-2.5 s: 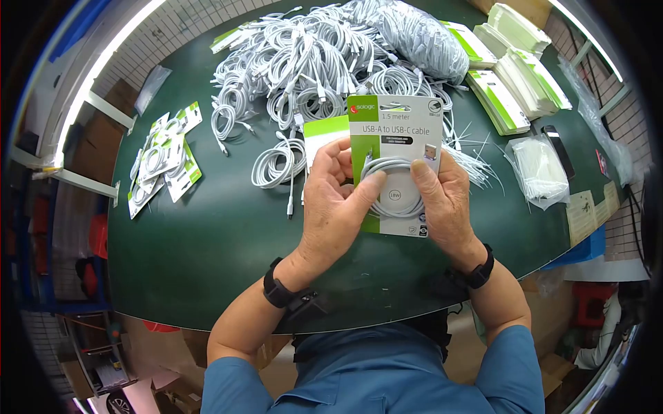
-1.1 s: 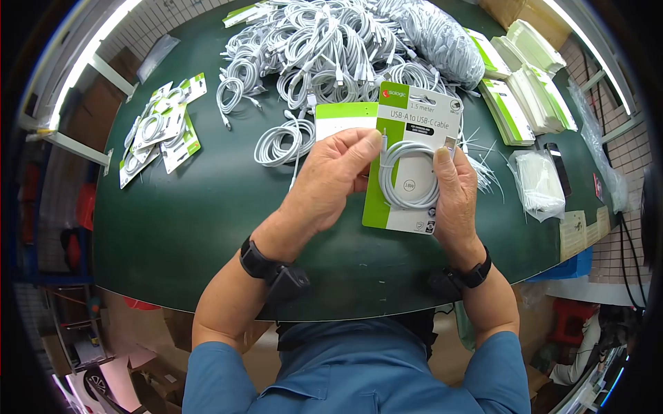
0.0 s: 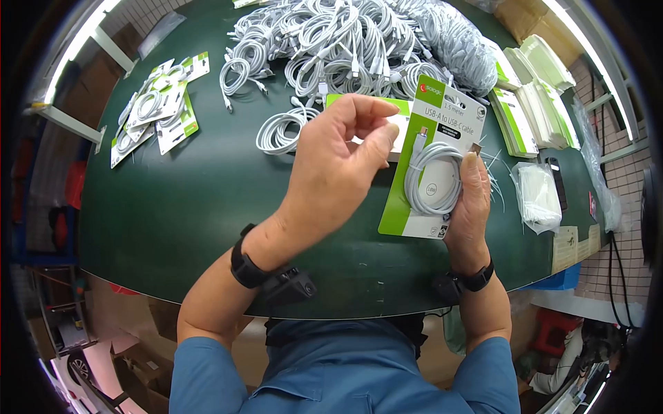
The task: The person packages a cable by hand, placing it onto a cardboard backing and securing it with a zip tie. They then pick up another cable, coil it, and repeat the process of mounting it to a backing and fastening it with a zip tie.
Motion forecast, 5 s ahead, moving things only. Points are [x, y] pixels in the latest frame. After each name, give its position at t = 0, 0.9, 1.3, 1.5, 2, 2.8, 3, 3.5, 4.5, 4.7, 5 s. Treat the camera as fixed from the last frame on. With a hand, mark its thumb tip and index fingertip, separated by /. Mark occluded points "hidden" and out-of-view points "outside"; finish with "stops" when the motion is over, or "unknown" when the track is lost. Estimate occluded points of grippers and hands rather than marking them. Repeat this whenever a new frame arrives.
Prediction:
green and white backing card with coiled cable: [433, 161] [453, 158] [447, 162] [442, 167] [439, 160] [409, 166] [402, 165] [399, 175] [378, 151] [360, 138] [351, 140]
white zip tie: hidden hidden hidden hidden hidden hidden hidden hidden [423, 209] [434, 180] [443, 179]
left hand: [395, 131]/[394, 115] [432, 217]/[454, 198] [428, 169]/[437, 138] [423, 162]/[431, 145] [420, 187]/[419, 162] [403, 165]/[377, 79] [412, 166]/[386, 113] [392, 166]/[394, 148] [381, 169]/[381, 138] [369, 162]/[372, 136] [366, 175]/[369, 150]
right hand: [475, 152]/[441, 137] [481, 155]/[457, 142] [470, 163]/[452, 146] [466, 166]/[450, 150] [465, 161]/[448, 146] [432, 183]/[446, 138] [430, 181]/[444, 135] [423, 192]/[436, 145] [430, 219]/[430, 218] [436, 189]/[435, 190] [453, 156]/[451, 157]

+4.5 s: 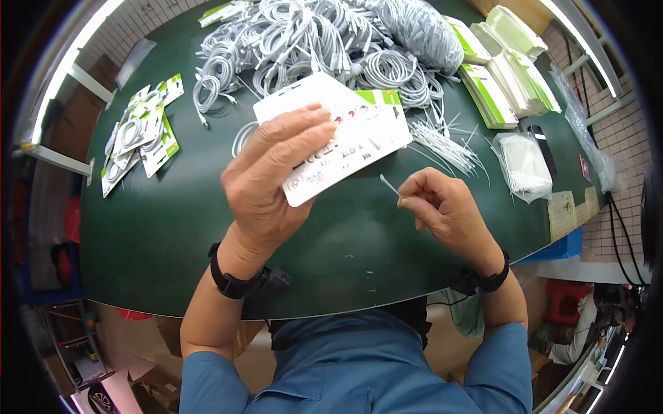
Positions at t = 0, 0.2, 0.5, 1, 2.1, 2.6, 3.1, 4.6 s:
green and white backing card with coiled cable: [329, 140] [315, 131] [311, 135] [322, 144] [327, 147] [370, 205] [370, 170] [373, 164]
white zip tie: [397, 193] [399, 160] [406, 157] [417, 181] [394, 185] [388, 182] hidden [381, 190]
left hand: [337, 157]/[329, 127] [328, 153]/[324, 127] [331, 167]/[327, 141] [341, 178]/[325, 163] [352, 186]/[339, 172] [384, 223]/[385, 211] [349, 133]/[362, 118] [363, 150]/[370, 122]
right hand: [405, 201]/[406, 200] [402, 169]/[402, 170] [411, 133]/[411, 135] [393, 184]/[403, 173] [375, 190]/[380, 178] [406, 215]/[404, 204] [435, 149]/[447, 130] [375, 208]/[392, 202]

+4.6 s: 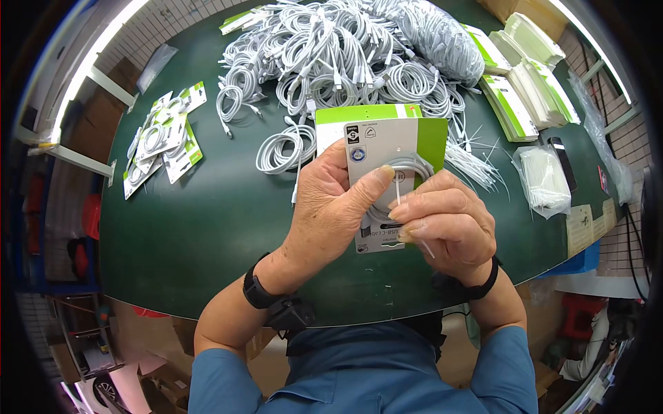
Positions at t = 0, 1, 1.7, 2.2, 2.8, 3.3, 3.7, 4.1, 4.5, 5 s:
green and white backing card with coiled cable: [395, 184] [398, 193] [400, 202] [402, 193] [402, 193] [404, 194] [404, 195] [404, 196] [403, 193] [378, 199]
white zip tie: [402, 212] [422, 201] [425, 160] [414, 195] [420, 197] [420, 196] [420, 195] [419, 196] [420, 191] hidden
left hand: [385, 171]/[392, 142] [394, 177]/[397, 149] [402, 189]/[407, 159] [400, 184]/[400, 158] [401, 185]/[400, 156] [401, 184]/[401, 159] [400, 186]/[401, 156] [400, 187]/[401, 155] [405, 193]/[407, 159] [391, 187]/[383, 167]
right hand: [396, 229]/[412, 225] [411, 193]/[421, 190] [418, 167]/[429, 156] [420, 193]/[417, 183] [419, 186]/[427, 181] [420, 185]/[428, 181] [421, 182]/[429, 177] [421, 183]/[429, 178] [423, 175]/[425, 171] [424, 173]/[413, 167]

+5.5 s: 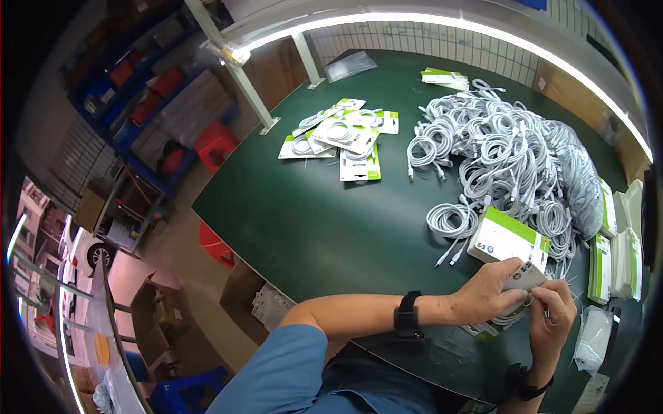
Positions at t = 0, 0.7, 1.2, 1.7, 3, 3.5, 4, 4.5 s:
green and white backing card with coiled cable: [510, 297] [528, 318] [529, 326] [529, 306] [521, 323] [528, 314] [513, 317] [512, 282]
white zip tie: hidden [534, 315] hidden hidden [536, 298] [534, 302] [527, 286] [522, 265]
left hand: [521, 293]/[523, 276] [525, 314]/[535, 297] [524, 325]/[534, 310] [527, 308]/[532, 290] [523, 326]/[525, 304] [530, 315]/[538, 292] [523, 309]/[522, 300] [525, 252]/[523, 244]
right hand: [534, 297]/[536, 292] [548, 298]/[537, 296] [544, 310]/[539, 309] [544, 288]/[541, 299] [550, 272]/[554, 278] [548, 264]/[548, 272] [536, 265]/[541, 275] [523, 285]/[525, 272]

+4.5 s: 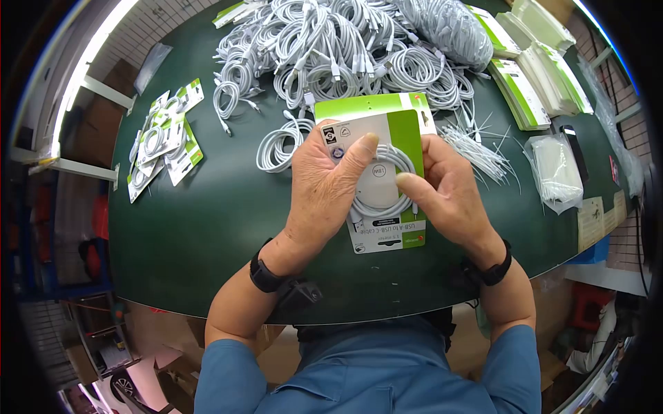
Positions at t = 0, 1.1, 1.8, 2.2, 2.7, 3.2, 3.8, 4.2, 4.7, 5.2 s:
green and white backing card with coiled cable: [379, 181] [413, 158] [405, 173] [406, 186] [403, 185] [400, 175] [394, 176] [252, 147] [144, 151] [144, 151]
white zip tie: [380, 151] [414, 120] hidden hidden hidden [400, 135] [392, 133] hidden hidden hidden
coiled white USB cable: [278, 150] [278, 150] [278, 150] [278, 150] [278, 150] [278, 150] [278, 150] [278, 150] [278, 150] [291, 144]
left hand: [370, 135]/[367, 124] [395, 182]/[391, 132] [396, 183]/[408, 160] [393, 165]/[409, 145] [382, 162]/[378, 126] [389, 196]/[390, 165] [382, 189]/[387, 169] [238, 160]/[245, 147] [180, 152]/[183, 145] [305, 161]/[283, 153]
right hand: [398, 176]/[395, 155] [434, 139]/[432, 103] [413, 151]/[423, 113] [405, 175]/[415, 123] [403, 172]/[412, 124] [416, 158]/[421, 118] [408, 153]/[407, 118] [453, 127]/[439, 116] [413, 160]/[401, 156] [408, 162]/[398, 159]

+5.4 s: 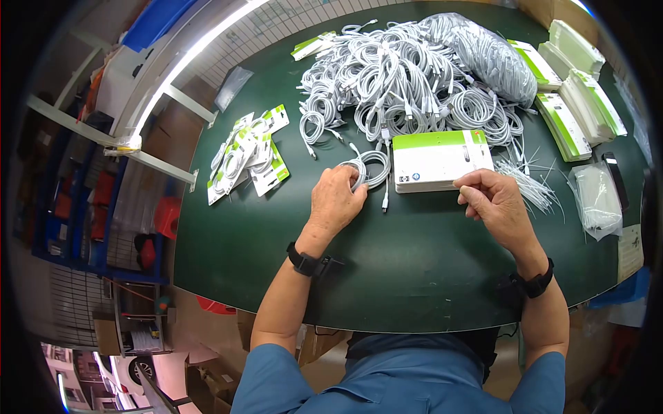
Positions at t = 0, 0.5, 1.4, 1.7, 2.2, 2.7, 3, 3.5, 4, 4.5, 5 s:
coiled white USB cable: [351, 175] [338, 150] [473, 163] [459, 177] [428, 200] [417, 218] [420, 230] [425, 228] [420, 231] [454, 197] [456, 196]
left hand: [364, 185]/[355, 177] [324, 160]/[328, 153] [435, 204]/[450, 197] [431, 176]/[454, 179] [384, 166]/[415, 154] [403, 185]/[422, 188] [431, 218]/[435, 205] [428, 219]/[433, 209] [421, 214]/[427, 205] [436, 226]/[414, 173] [462, 245]/[489, 212]
right hand: [464, 189]/[456, 187] [455, 201]/[446, 198] [508, 162]/[480, 148] [485, 178]/[462, 165] [455, 197]/[434, 179] [442, 208]/[424, 201] [431, 239]/[431, 249] [439, 232]/[437, 246] [429, 239]/[434, 251] [475, 192]/[466, 217] [474, 199]/[470, 167]

